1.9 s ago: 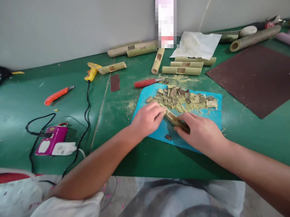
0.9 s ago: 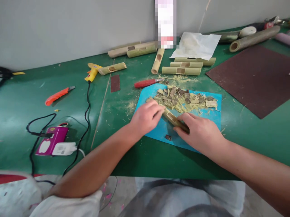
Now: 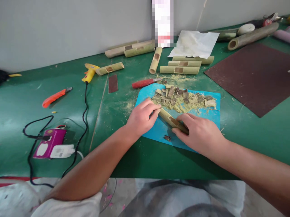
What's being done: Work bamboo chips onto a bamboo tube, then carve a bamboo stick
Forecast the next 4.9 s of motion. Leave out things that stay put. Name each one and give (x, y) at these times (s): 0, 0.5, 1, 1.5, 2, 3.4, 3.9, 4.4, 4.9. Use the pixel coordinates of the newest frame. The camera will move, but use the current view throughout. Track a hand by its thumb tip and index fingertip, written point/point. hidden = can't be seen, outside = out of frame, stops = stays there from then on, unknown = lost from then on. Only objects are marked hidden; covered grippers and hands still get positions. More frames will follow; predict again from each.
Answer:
notched bamboo tube: (172, 121) (175, 115) (176, 118) stops
left hand: (159, 109)/(162, 108) (159, 105)/(162, 103) (167, 110)/(169, 111) (166, 110)/(168, 109) (166, 110)/(168, 109) (166, 110)/(168, 109) (166, 111)/(168, 110) (164, 109)/(166, 108) (162, 109)/(165, 106)

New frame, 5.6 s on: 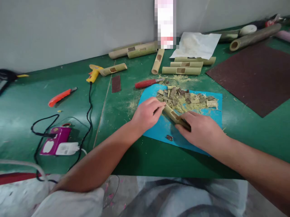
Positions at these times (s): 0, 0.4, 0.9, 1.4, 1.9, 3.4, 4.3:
left hand: (166, 110)/(169, 109) (167, 111)/(170, 110) (167, 112)/(170, 111) (166, 110)/(168, 109) (165, 109)/(168, 108) (161, 104)/(164, 102) (167, 110)/(170, 109)

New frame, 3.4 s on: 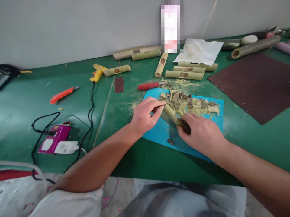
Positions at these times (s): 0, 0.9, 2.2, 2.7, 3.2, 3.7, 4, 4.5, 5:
notched bamboo tube: (175, 118) (177, 121) (176, 120) (177, 121) (174, 113) (173, 111) (175, 113) stops
small dark piece of sandpaper: (155, 110) hidden hidden (159, 114) (158, 107) (158, 103) hidden hidden hidden
left hand: (163, 106)/(166, 104) (169, 113)/(171, 112) (168, 113)/(171, 111) (166, 110)/(169, 109) (165, 105)/(167, 104) (164, 102)/(166, 101) (170, 110)/(172, 110) (168, 109)/(170, 109) (167, 108)/(169, 108)
right hand: (181, 125)/(183, 126) (179, 126)/(184, 127) (180, 126)/(185, 129) (182, 127)/(185, 130) (179, 120)/(182, 122) (177, 119)/(180, 116) (177, 119)/(180, 119) stops

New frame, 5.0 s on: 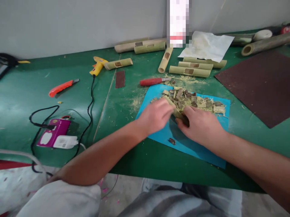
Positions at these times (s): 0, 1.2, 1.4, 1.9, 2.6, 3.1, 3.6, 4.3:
left hand: (170, 106)/(172, 105) (168, 103)/(169, 103) (169, 106)/(171, 107) (170, 107)/(171, 107) (164, 99)/(167, 97) (169, 103)/(170, 103) (163, 97)/(165, 96) (165, 102)/(167, 101)
right hand: (179, 118)/(185, 119) (178, 117)/(183, 119) (179, 117)/(183, 119) (179, 118)/(184, 119) (178, 116)/(184, 118) (179, 116)/(184, 118) (179, 118)/(181, 113) (179, 121)/(182, 122)

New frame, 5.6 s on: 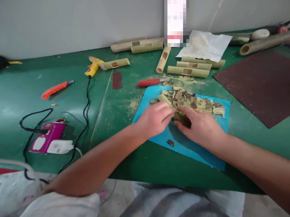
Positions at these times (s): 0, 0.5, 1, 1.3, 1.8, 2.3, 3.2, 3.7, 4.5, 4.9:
notched bamboo tube: (175, 113) (174, 113) (174, 112) (172, 110) stops
small dark piece of sandpaper: (155, 102) (155, 103) (161, 113) (158, 110) hidden hidden hidden hidden (159, 108) (156, 101)
left hand: (171, 109)/(172, 108) (162, 99)/(165, 98) (169, 109)/(173, 108) (167, 107)/(170, 106) (175, 123)/(179, 122) (173, 119)/(176, 117) (173, 119)/(177, 118) (170, 115)/(175, 113) (167, 106)/(170, 104) (163, 98)/(165, 98)
right hand: (177, 121)/(179, 116) (178, 125)/(177, 114) (177, 127)/(176, 113) (179, 128)/(172, 109) (176, 126)/(175, 111) (177, 126)/(177, 112) (178, 125)/(179, 112) (179, 124)/(179, 112) (177, 125)/(177, 113) (177, 125)/(177, 112)

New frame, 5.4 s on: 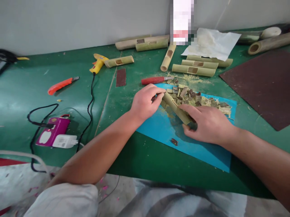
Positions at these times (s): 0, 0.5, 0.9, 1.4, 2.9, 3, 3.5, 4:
notched bamboo tube: (177, 108) (177, 111) (180, 116) (178, 122) (176, 121) (177, 121) (174, 122) (175, 122)
small dark piece of sandpaper: (155, 97) (152, 98) (153, 98) (153, 117) hidden hidden hidden hidden
left hand: (162, 93)/(165, 92) (160, 95)/(162, 95) (163, 96)/(166, 95) (161, 115)/(165, 114) (164, 128)/(168, 127) (164, 127)/(169, 127) (165, 126)/(166, 130) (164, 127)/(162, 133)
right hand: (186, 123)/(178, 108) (184, 118)/(185, 112) (192, 117)/(187, 114) (187, 121)/(178, 113) (179, 122)/(175, 123) stops

